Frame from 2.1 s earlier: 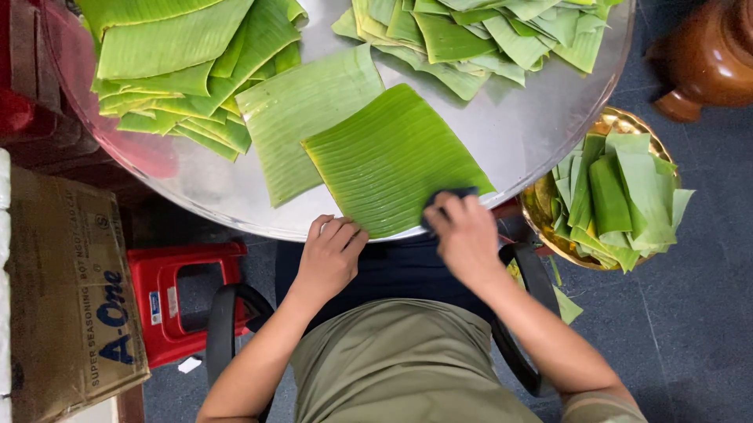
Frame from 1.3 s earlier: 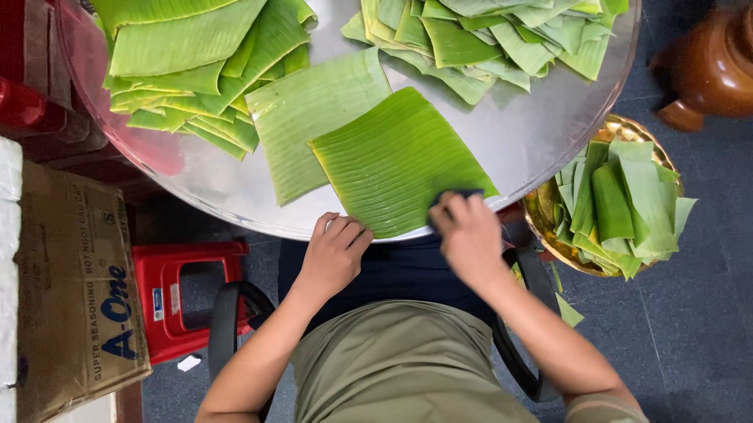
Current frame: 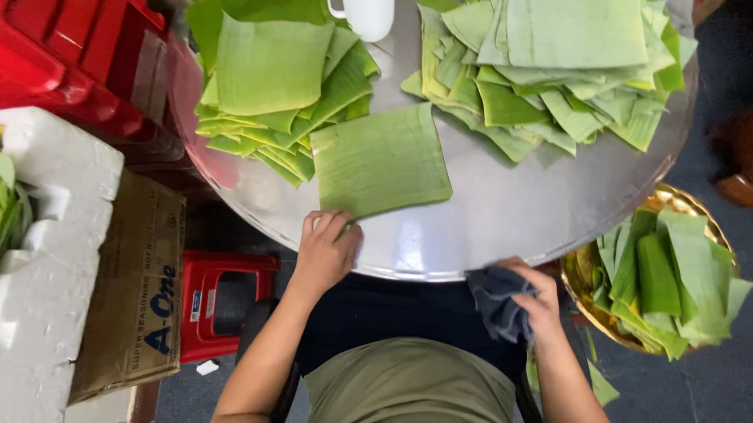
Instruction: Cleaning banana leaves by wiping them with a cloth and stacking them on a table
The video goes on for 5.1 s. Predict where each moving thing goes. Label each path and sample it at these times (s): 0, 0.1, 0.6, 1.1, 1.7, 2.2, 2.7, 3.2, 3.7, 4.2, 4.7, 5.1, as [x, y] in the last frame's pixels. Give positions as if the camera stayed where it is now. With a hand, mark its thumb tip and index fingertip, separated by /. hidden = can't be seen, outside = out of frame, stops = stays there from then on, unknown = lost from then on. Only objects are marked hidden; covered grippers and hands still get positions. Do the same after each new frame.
dark blue cloth: [499, 300] [499, 301] [491, 260] [378, 233] [407, 150] [388, 199] [415, 167] [411, 232] [413, 234] [439, 180] [439, 132] [454, 190]
banana leaf piece: [381, 160] [380, 162] [407, 197] [423, 208] [416, 211] [427, 204] [420, 212] [421, 192] [415, 190] [402, 197] stops
left hand: [356, 234]/[358, 232] [346, 230]/[352, 230] [403, 276]/[405, 274] [374, 273]/[344, 222] [384, 287]/[348, 202] [385, 285]/[342, 198] [384, 287]/[344, 201] [387, 290]/[357, 207] [393, 268]/[357, 199] [380, 264]/[353, 195] [376, 266]/[353, 194] [377, 272]/[356, 195]
right hand: [509, 292]/[501, 274] [516, 290]/[501, 273] [510, 260]/[507, 231] [378, 252]/[362, 226] [406, 166]/[399, 146] [380, 223]/[363, 196] [409, 182]/[390, 163] [414, 257]/[391, 230] [409, 260]/[385, 236] [433, 201]/[411, 179] [432, 144]/[422, 124] [445, 204]/[433, 176]

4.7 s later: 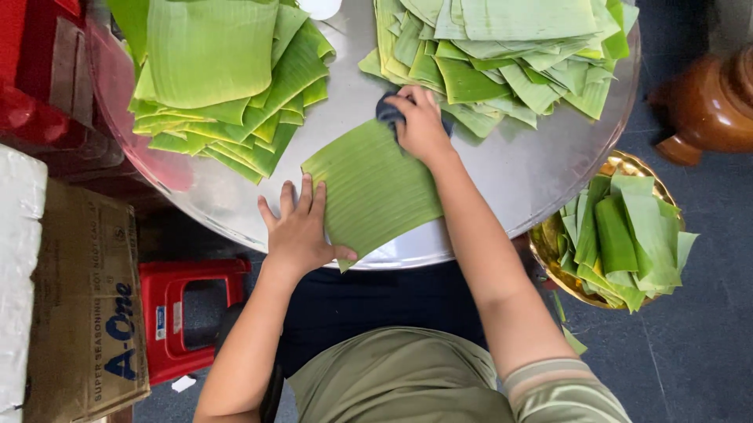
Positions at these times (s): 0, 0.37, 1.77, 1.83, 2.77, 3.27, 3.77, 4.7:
dark blue cloth: [402, 113] [423, 171] [547, 258] [537, 260] [349, 202] [405, 207] [444, 227] [538, 256]
banana leaf piece: [374, 188] [375, 186] [385, 174] [385, 178] [391, 174] [388, 174] [388, 177] [247, 56]
left hand: [353, 258]/[320, 185] [354, 264]/[323, 186] [303, 193]/[300, 190] [303, 195]/[294, 182] [280, 222]/[293, 196] [314, 210]/[300, 187] [316, 203]/[313, 189] [204, 58]/[146, 26]
right hand: [396, 125]/[384, 105] [416, 186]/[401, 159] [569, 259]/[568, 242] [536, 256]/[546, 233] [325, 228]/[302, 200] [384, 219]/[364, 198] [421, 237]/[404, 223] [569, 246]/[563, 234]

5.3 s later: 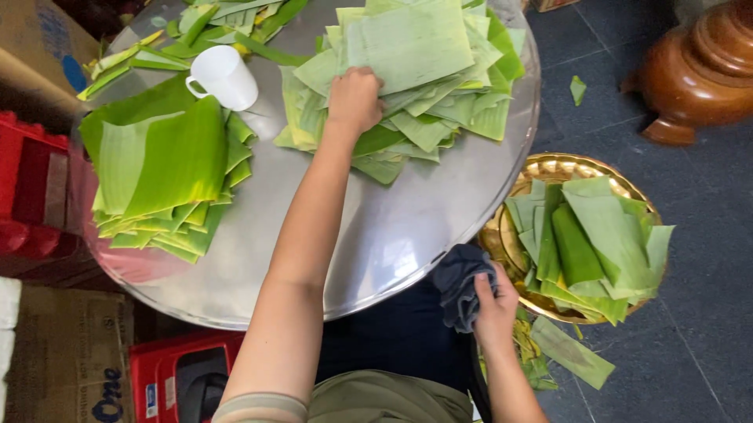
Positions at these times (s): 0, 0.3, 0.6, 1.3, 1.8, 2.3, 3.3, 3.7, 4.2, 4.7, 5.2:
dark blue cloth: [462, 286] [462, 283] [460, 288] [475, 288] [435, 287] [276, 262] [283, 256] [284, 258] [293, 264] [343, 326] [251, 246]
banana leaf piece: [408, 46] [406, 46] [370, 116] [294, 239] [318, 263] [315, 254] [309, 255] [311, 257] [310, 238] stops
banana leaf piece: hidden hidden hidden [281, 184] [240, 203] stops
left hand: [380, 103]/[374, 95] [365, 108]/[368, 99] [317, 175]/[325, 174] [322, 306]/[305, 283] [259, 299]/[268, 287] [240, 298]/[239, 292] [250, 294]/[233, 285] [240, 293]/[236, 287] [244, 277]/[245, 269] [275, 290]/[238, 266] [270, 297]/[239, 270]
right hand: [481, 271]/[474, 264] [481, 271]/[475, 260] [478, 272]/[475, 261] [500, 266]/[494, 260] [454, 274]/[454, 272] [272, 287]/[245, 278] [275, 276]/[255, 273] [276, 272]/[268, 288] [283, 286]/[278, 299] [347, 334]/[336, 361] [251, 270]/[239, 254]

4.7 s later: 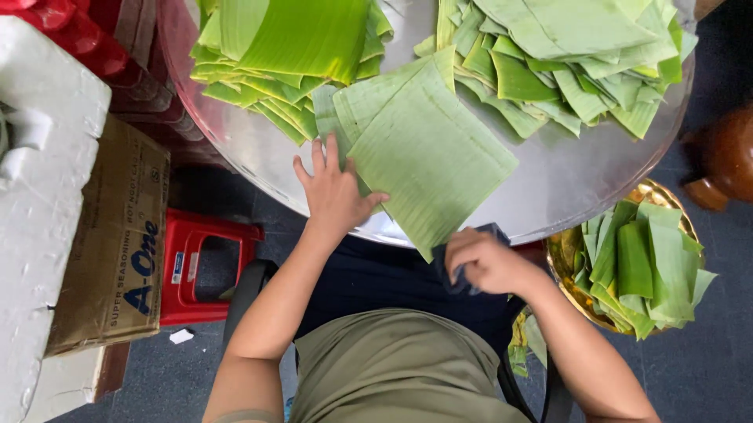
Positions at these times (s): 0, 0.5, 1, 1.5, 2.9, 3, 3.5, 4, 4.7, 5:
dark blue cloth: [466, 256] [369, 148] [410, 95] [409, 112] [505, 159] [517, 153] [443, 122] [593, 167] [523, 190] [436, 207]
banana leaf piece: [432, 162] [433, 166] [425, 171] [428, 175] [423, 170] [427, 170] [417, 170] [448, 157] [368, 112] [355, 81]
banana leaf piece: [374, 94] [374, 94] [374, 94] [374, 94] [374, 94] [374, 94] [374, 94] [410, 141] [428, 163] [431, 151]
left hand: [382, 200]/[349, 163] [375, 205]/[348, 168] [380, 207]/[347, 162] [381, 209]/[347, 166] [373, 208]/[349, 165] [376, 209]/[362, 172] [415, 260]/[421, 246] [411, 190]/[419, 191] [312, 126]/[305, 121] [264, 75]/[280, 76]
right hand: [464, 265]/[452, 285] [361, 172]/[352, 151] [407, 109]/[392, 96] [405, 138]/[394, 121] [504, 178]/[496, 158] [518, 170]/[511, 151] [449, 139]/[431, 127] [628, 164]/[641, 155] [551, 184]/[552, 174] [450, 202]/[435, 195]

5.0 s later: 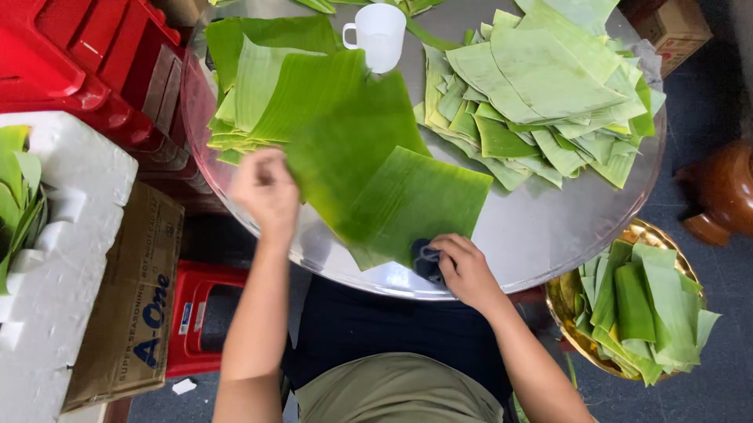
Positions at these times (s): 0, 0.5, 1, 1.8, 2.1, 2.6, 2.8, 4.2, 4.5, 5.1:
dark blue cloth: [429, 258] [524, 250] [369, 217] [446, 241] [501, 216] [495, 232] [521, 257] [415, 166] [393, 196] [396, 191]
banana leaf piece: [351, 150] [419, 136] [445, 223] [439, 224] [430, 224] [431, 224] [441, 224] [314, 110] stops
banana leaf piece: [424, 206] [390, 177] [390, 177] [390, 177] [390, 177] [390, 177] [390, 177] [412, 219] stops
left hand: [271, 151]/[284, 152] [297, 165]/[293, 169] [349, 227]/[354, 212] [354, 221]/[355, 217] [355, 221]/[355, 216] [352, 222]/[356, 220] [355, 215]/[362, 214] [334, 248]/[341, 235] [332, 249]/[342, 236] [333, 251]/[345, 229]
right hand: [442, 253]/[428, 248] [557, 250]/[551, 243] [367, 226]/[358, 214] [433, 259]/[431, 251] [467, 227]/[464, 214] [474, 249]/[465, 230] [508, 268]/[496, 256] [407, 180]/[392, 164] [379, 225]/[363, 216] [369, 213]/[359, 205]

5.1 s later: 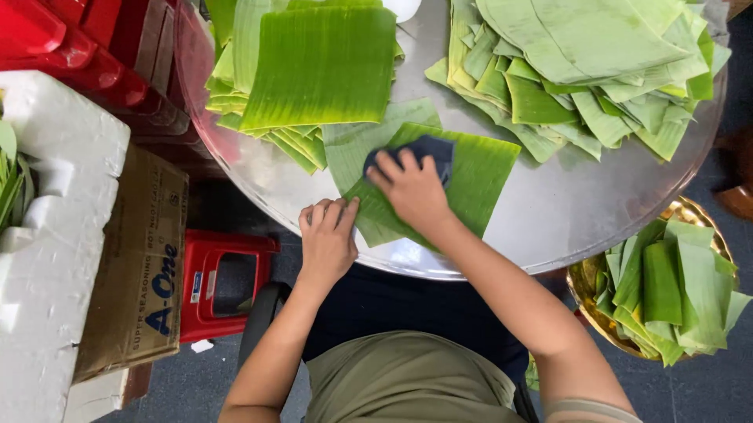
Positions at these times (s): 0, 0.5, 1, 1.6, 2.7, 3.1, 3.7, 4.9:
dark blue cloth: [414, 160] [405, 170] [444, 152] [473, 144] [413, 201] [476, 174] [493, 237] [578, 284]
banana leaf piece: [435, 188] [445, 186] [427, 191] [424, 191] [433, 188] [421, 188] [431, 188] [416, 188]
left hand: [345, 224]/[357, 201] [345, 230]/[358, 208] [347, 230]/[358, 209] [347, 229]/[357, 208] [346, 229]/[356, 206] [345, 229]/[357, 207] [347, 228]/[357, 208] [493, 189]/[510, 167]
right hand: [384, 183]/[373, 174] [386, 209]/[365, 200] [426, 177]/[414, 165] [425, 165]/[419, 158] [386, 244]/[369, 232] [421, 207]/[430, 192] [462, 272]/[452, 259] [614, 272]/[615, 266]

